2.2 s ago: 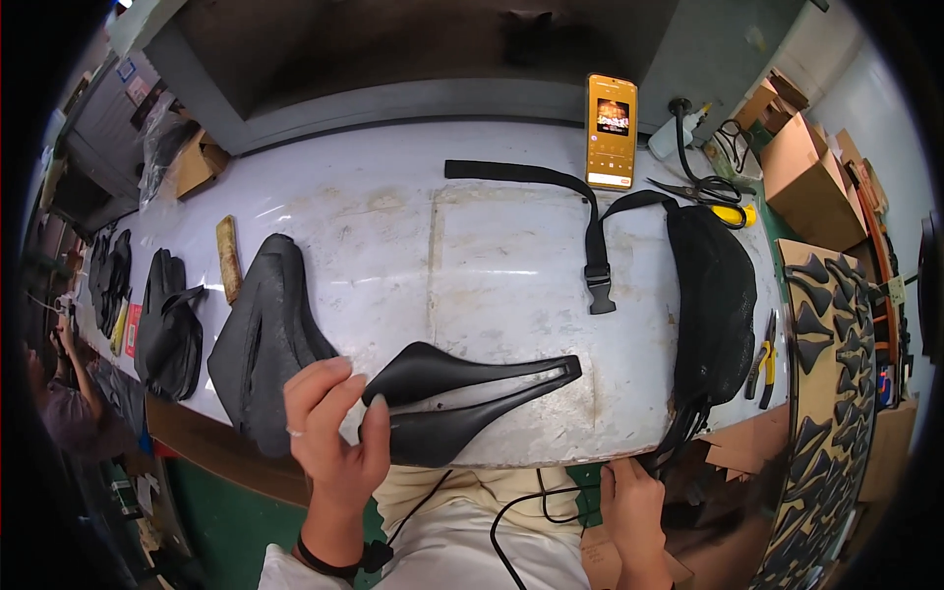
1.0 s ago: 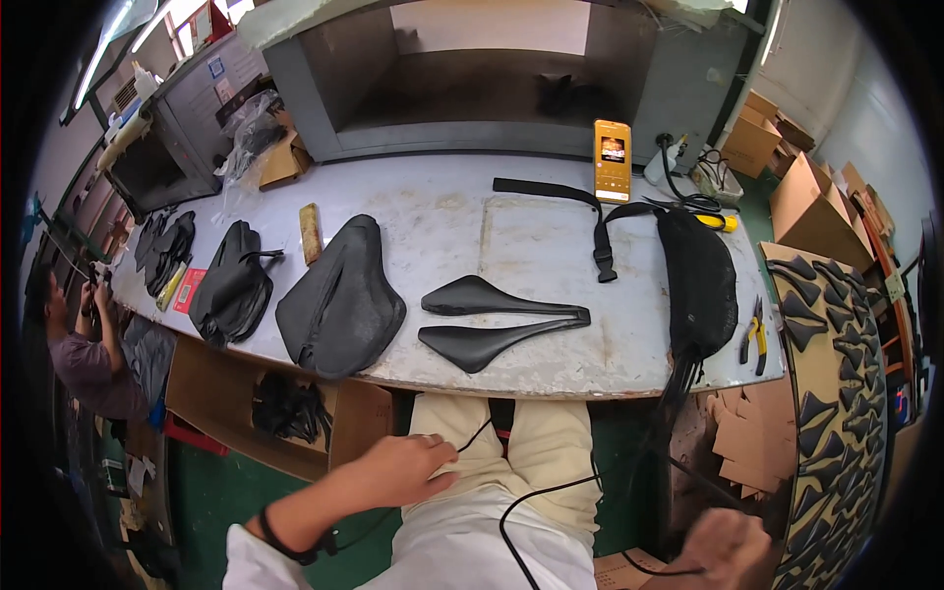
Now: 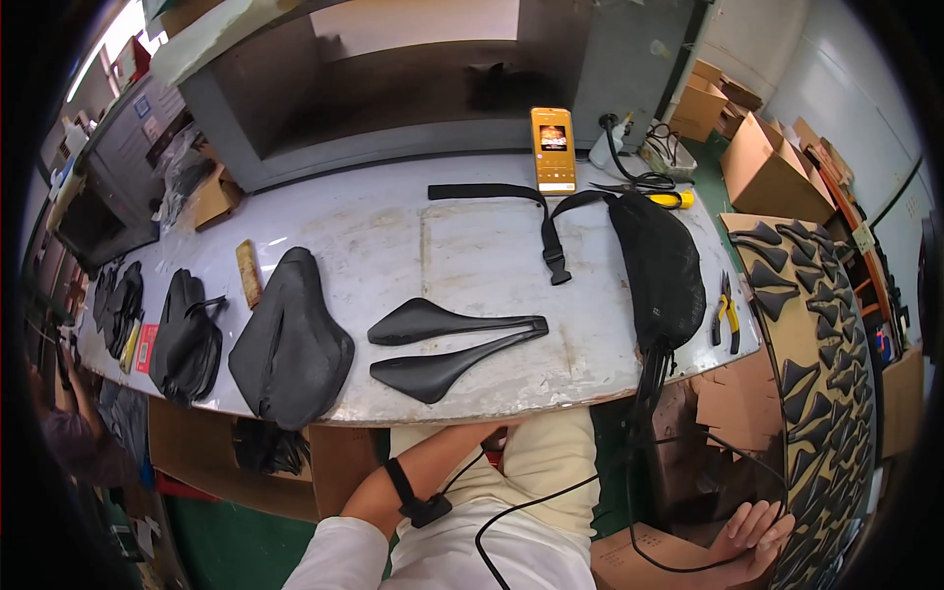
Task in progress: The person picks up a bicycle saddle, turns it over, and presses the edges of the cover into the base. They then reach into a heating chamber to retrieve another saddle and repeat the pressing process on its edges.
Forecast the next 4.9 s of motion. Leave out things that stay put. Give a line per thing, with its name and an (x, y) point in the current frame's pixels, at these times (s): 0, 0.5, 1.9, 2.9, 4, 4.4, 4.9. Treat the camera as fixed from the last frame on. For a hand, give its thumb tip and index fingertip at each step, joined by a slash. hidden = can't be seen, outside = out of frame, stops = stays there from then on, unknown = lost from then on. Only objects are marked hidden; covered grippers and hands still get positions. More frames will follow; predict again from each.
black saddle cover: hidden hidden hidden hidden (279, 334) (201, 350) (277, 374)
black waist bag with strap: (659, 273) (659, 273) (659, 273) (648, 250) (661, 261) stops
left hand: (552, 410)/(555, 396) (396, 495)/(405, 483) (498, 441)/(505, 428) (368, 406)/(365, 397) (309, 408)/(305, 400) (188, 401)/(193, 396) (262, 516)/(265, 520)
right hand: (773, 538)/(773, 531) (742, 520)/(753, 495) (681, 466)/(698, 447) (682, 313)/(686, 246) (348, 435)/(327, 405) (344, 431)/(316, 391) (359, 479)/(329, 425)

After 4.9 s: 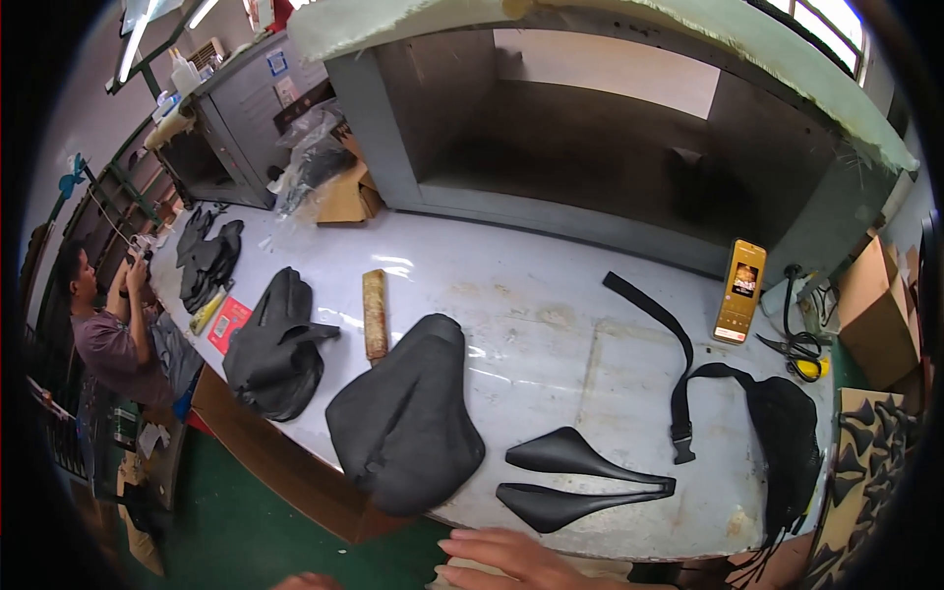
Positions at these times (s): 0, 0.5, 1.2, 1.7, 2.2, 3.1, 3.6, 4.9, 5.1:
black split saddle base: (575, 479) (575, 479) (575, 479) (575, 479) (595, 494) (590, 495) (664, 556) (695, 562) (720, 556)
black saddle cover: (401, 477) (544, 555) (596, 504) (599, 478) (595, 481) (569, 549) outside (598, 557) (619, 569)
left hand: outside (494, 587)/(495, 550) (558, 538)/(559, 458) (551, 517)/(559, 435) (547, 506)/(565, 440) (548, 533)/(555, 510) outside (548, 545)/(556, 540) (571, 560)/(582, 557)
right hand: outside/(467, 582) outside (679, 516)/(689, 510) (672, 498)/(681, 507) (665, 499)/(677, 508) (698, 499)/(647, 487) (731, 540)/(640, 539) (690, 549)/(707, 490) (646, 582)/(652, 563)

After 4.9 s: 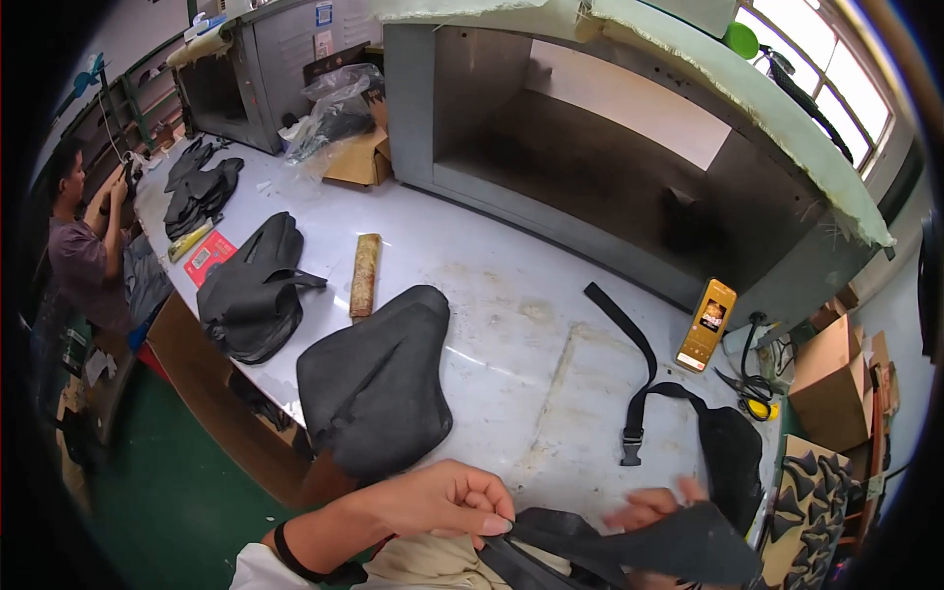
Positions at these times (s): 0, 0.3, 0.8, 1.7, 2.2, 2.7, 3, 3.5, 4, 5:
black split saddle base: (649, 550) (668, 551) (686, 524) (670, 538) (658, 532) (647, 535) (642, 531) (637, 509) (572, 531) (569, 529)
black saddle cover: (553, 538) (569, 557) (634, 580) (643, 584) (636, 575) (643, 551) (633, 551) (636, 529) (571, 534) (578, 552)
left hand: (505, 522)/(511, 519) (525, 541)/(535, 540) (540, 554)/(545, 557) (549, 565)/(546, 566) (547, 561)/(572, 542) (524, 561)/(553, 543) (517, 564)/(546, 546) (527, 574)/(557, 543) (538, 511)/(517, 447) (527, 526)/(528, 471)
right hand: (643, 538)/(659, 485) (592, 576)/(599, 556) (550, 572)/(578, 561) outside/(581, 587) (541, 588)/(551, 581) (578, 556)/(549, 555) (578, 554)/(551, 549) (558, 558)/(537, 542) (536, 552)/(525, 536) (549, 550)/(546, 544)

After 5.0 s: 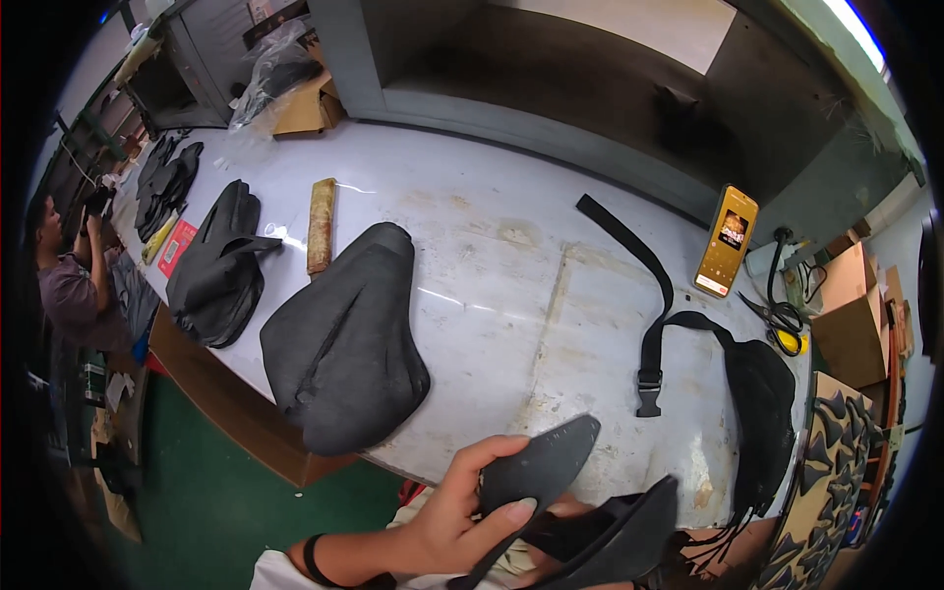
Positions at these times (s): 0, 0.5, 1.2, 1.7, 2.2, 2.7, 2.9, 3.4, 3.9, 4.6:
black split saddle base: (568, 509) (538, 526) (521, 536) (524, 557) (524, 571) (541, 579) (540, 577) (567, 546) (515, 512) (539, 529)
black saddle cover: (583, 531) (586, 562) (561, 578) hidden hidden hidden hidden (536, 503) (524, 447) (569, 554)
left hand: (517, 506)/(514, 437) (502, 538)/(532, 479) (501, 565)/(532, 484) (509, 562)/(547, 518) (503, 573)/(543, 535) (516, 561)/(547, 542) (526, 567)/(549, 560) (520, 532)/(522, 463) (534, 566)/(486, 451) (460, 538)/(463, 464)
right hand: (551, 525)/(549, 515) (548, 535)/(561, 531) (539, 556)/(563, 545) (533, 577)/(544, 552) outside/(558, 580) outside/(575, 580) outside/(572, 564) (596, 535)/(620, 478) (555, 543)/(547, 536) (596, 489)/(549, 473)

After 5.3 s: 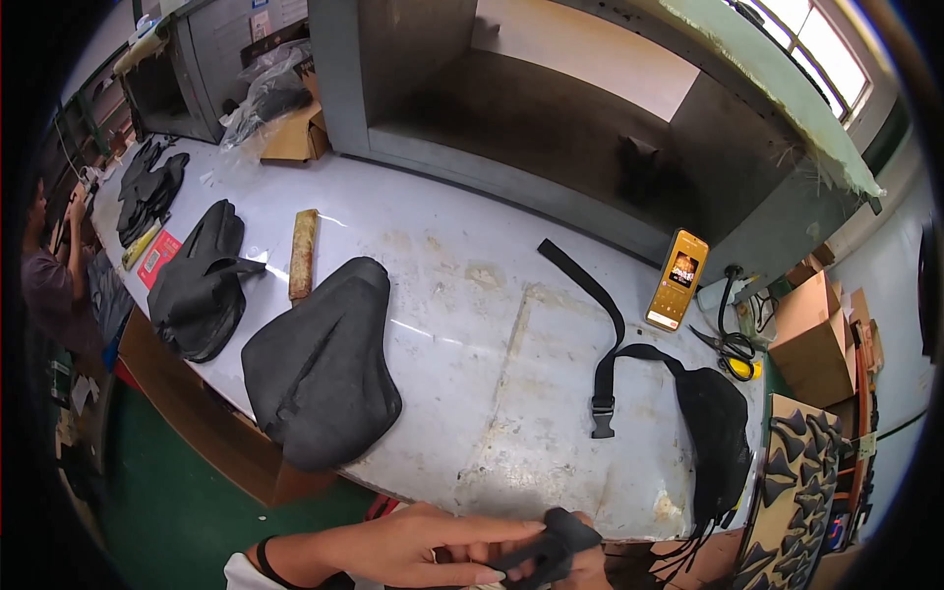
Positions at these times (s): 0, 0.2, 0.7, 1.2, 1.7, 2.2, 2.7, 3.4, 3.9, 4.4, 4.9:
black split saddle base: (538, 558) (524, 561) (521, 570) (537, 565) (536, 558) (528, 562) (540, 554) (535, 550) (540, 553) (541, 533) (528, 527)
black saddle cover: hidden hidden hidden hidden hidden hidden hidden hidden hidden (528, 565) (519, 539)
left hand: (491, 576)/(537, 523) (482, 571)/(530, 527) (477, 577)/(527, 537) (505, 573)/(536, 541) (490, 563)/(522, 525) (498, 568)/(527, 531) (488, 573)/(526, 527) (493, 565)/(520, 525) (496, 575)/(528, 539) (484, 569)/(513, 512) (473, 544)/(492, 497)
right hand: (565, 559)/(521, 545) (539, 549)/(520, 547) (529, 548)/(527, 545) (535, 541)/(525, 541) (508, 566)/(516, 554) (519, 557)/(510, 549) (561, 558)/(548, 547) (499, 576)/(486, 553) (568, 539)/(502, 553) (507, 560)/(493, 501) (507, 557)/(479, 524)

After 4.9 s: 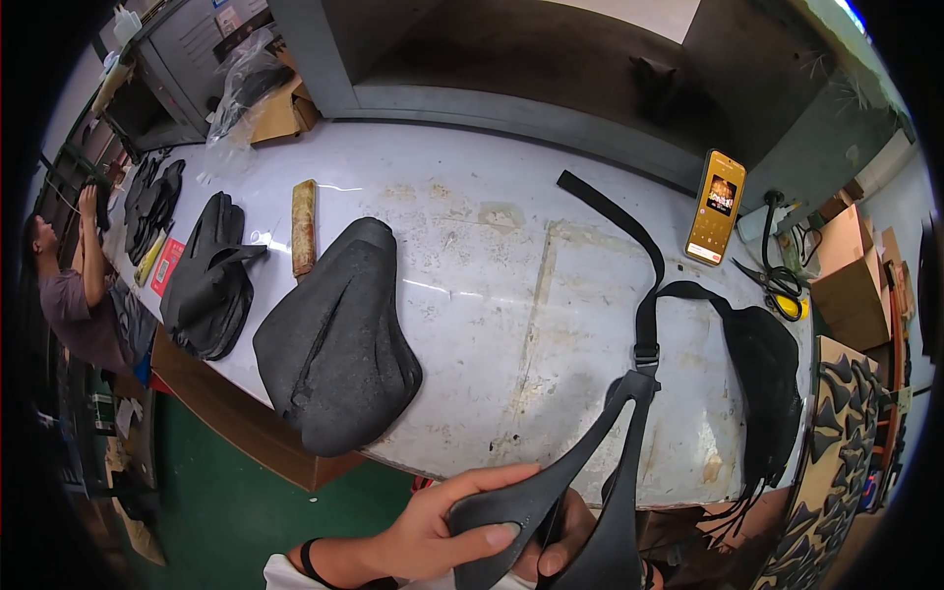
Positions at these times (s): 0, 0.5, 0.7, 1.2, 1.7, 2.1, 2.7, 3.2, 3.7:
black split saddle base: (568, 509) (573, 511) (572, 511) (558, 444) (525, 405) (508, 397) (497, 397) (589, 479) (534, 461)
black saddle cover: (558, 524) (569, 476) (572, 459) (579, 420) (531, 393) (512, 382) (501, 384) (581, 423) (526, 452)
left hand: (507, 531)/(528, 473) (522, 545)/(539, 478) (527, 553)/(547, 487) (519, 495)/(493, 409) (511, 468)/(435, 388) (500, 469)/(436, 399) (493, 470)/(448, 404) (509, 538)/(513, 463) (481, 479)/(461, 425)
right hand: (542, 549)/(513, 507) (522, 563)/(510, 465) (588, 496)/(582, 415) (528, 496)/(493, 495) (548, 504)/(540, 557) (550, 506)/(514, 554) outside/(544, 504) (625, 569)/(616, 543) (525, 578)/(550, 582)

